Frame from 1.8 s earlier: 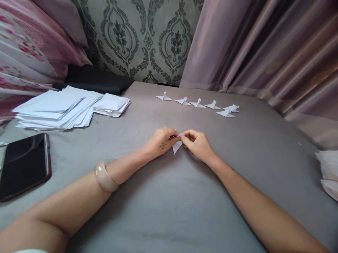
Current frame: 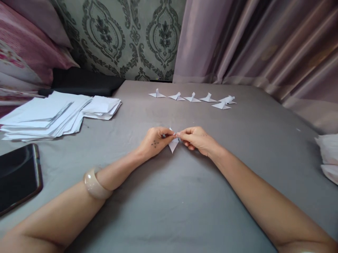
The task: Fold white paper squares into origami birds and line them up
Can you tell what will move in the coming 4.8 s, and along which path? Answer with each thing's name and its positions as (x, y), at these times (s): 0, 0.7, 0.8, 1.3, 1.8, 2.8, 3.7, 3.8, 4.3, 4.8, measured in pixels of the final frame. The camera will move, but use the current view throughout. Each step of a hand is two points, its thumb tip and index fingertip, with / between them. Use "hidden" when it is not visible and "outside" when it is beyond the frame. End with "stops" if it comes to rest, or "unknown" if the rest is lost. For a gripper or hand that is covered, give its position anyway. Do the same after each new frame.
white origami bird: (173, 143) (167, 133) (167, 133) (170, 131) (170, 132) (171, 139) stops
left hand: (176, 136)/(176, 138) (165, 136)/(166, 122) (158, 134)/(165, 122) (161, 130)/(164, 130) (159, 131)/(162, 127) (167, 142)/(172, 132) (170, 137)/(173, 135) (171, 136)/(174, 136) stops
right hand: (175, 135)/(180, 139) (179, 132)/(180, 136) (178, 134)/(178, 137) (179, 138)/(175, 140) (179, 134)/(177, 132) (181, 138)/(175, 136) (184, 137)/(179, 135) (183, 137)/(179, 135) (182, 137)/(177, 135) (179, 137)/(175, 135)

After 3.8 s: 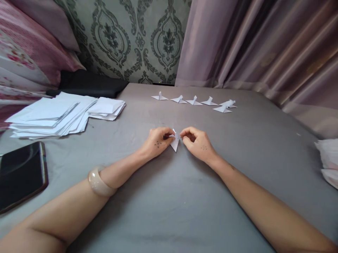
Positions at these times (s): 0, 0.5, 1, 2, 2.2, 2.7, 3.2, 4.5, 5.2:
right hand: (185, 139)/(181, 137) (184, 139)/(179, 136) (181, 138)/(177, 137) (178, 135)/(181, 137) (178, 135)/(181, 137) (179, 136)/(182, 139) (181, 137)/(182, 140) stops

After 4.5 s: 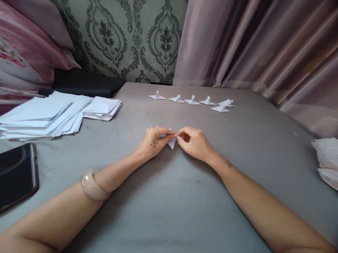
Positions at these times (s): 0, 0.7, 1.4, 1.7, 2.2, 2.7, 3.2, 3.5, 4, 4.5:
left hand: (175, 136)/(177, 137) (174, 136)/(176, 136) (173, 135)/(175, 136) (169, 137)/(167, 134) (166, 139)/(174, 137) (173, 139)/(173, 137) (167, 137)/(171, 134) (171, 135)/(172, 135) (171, 136)/(173, 138) (171, 136)/(173, 139)
right hand: (180, 138)/(178, 139) (180, 138)/(180, 139) (182, 139)/(177, 135) (184, 138)/(177, 134) (180, 143)/(171, 143) (183, 136)/(178, 136) (180, 137)/(176, 133) (178, 136)/(174, 137) (172, 131)/(176, 136) (172, 133)/(174, 138)

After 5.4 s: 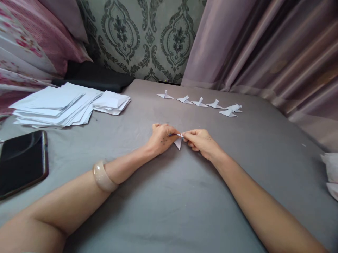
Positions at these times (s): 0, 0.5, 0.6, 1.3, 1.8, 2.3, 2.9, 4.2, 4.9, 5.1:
white origami bird: (178, 141) (178, 142) (179, 142) (156, 120) (156, 120) (170, 117) (209, 110) stops
left hand: (177, 136)/(181, 138) (177, 136)/(181, 138) (177, 135)/(181, 137) (156, 121)/(151, 115) (152, 122)/(152, 122) (167, 118)/(166, 119) (208, 112)/(205, 113) (159, 106)/(155, 111) (103, 93)/(102, 92) (124, 105)/(114, 92)
right hand: (182, 137)/(185, 140) (182, 136)/(186, 140) (182, 135)/(186, 139) (184, 133)/(186, 138) (184, 135)/(185, 139) (181, 149)/(181, 151) (197, 189)/(195, 188) (198, 179)/(191, 176) (188, 169)/(189, 170) (188, 169)/(190, 170)

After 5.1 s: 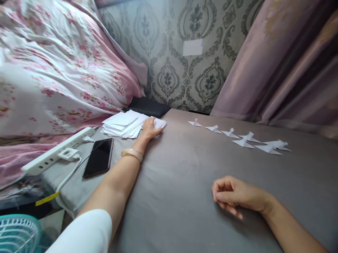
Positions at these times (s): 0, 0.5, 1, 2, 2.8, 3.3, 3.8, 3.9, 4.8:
white paper square: (159, 124) (159, 123) (159, 124) (207, 161) (208, 160) (206, 159) (206, 160) (206, 160) (209, 161)
left hand: (162, 128)/(156, 118) (160, 129)/(155, 119) (158, 125)/(157, 120) (205, 156)/(205, 153) (205, 161)/(196, 162) (198, 158)/(190, 160) (194, 160)/(187, 154) (194, 161)/(188, 154) (204, 159)/(207, 153)
right hand: (216, 200)/(218, 203) (215, 198)/(217, 202) (215, 198)/(218, 202) (222, 169)/(213, 160) (216, 165)/(217, 171) (216, 165)/(221, 172) (219, 166)/(221, 164) (219, 165)/(220, 162) (217, 165)/(217, 158)

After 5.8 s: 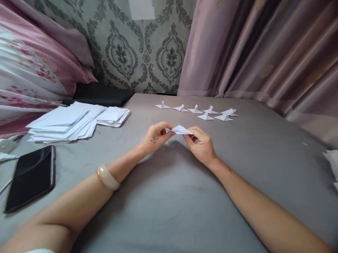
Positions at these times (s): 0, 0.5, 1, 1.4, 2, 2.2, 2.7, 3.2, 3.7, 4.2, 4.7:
white paper square: (181, 131) (176, 142) (177, 139) (176, 140) (177, 140) (176, 140) (178, 133) (179, 131) (177, 132) (177, 134) (177, 138)
left hand: (174, 133)/(174, 131) (165, 146)/(171, 145) (174, 139)/(169, 145) (173, 140)/(168, 144) (166, 145)/(170, 148) (164, 140)/(169, 144) (171, 142)/(177, 134) (173, 134)/(171, 128) (173, 134)/(174, 127) (169, 141)/(172, 143) (174, 151)/(171, 150)
right hand: (186, 135)/(182, 135) (182, 147)/(179, 148) (180, 141)/(184, 147) (181, 142)/(185, 144) (182, 142)/(181, 137) (182, 142)/(181, 137) (186, 134)/(188, 132) (187, 136)/(190, 126) (188, 137)/(186, 132) (188, 141)/(183, 141) (183, 150)/(186, 153)

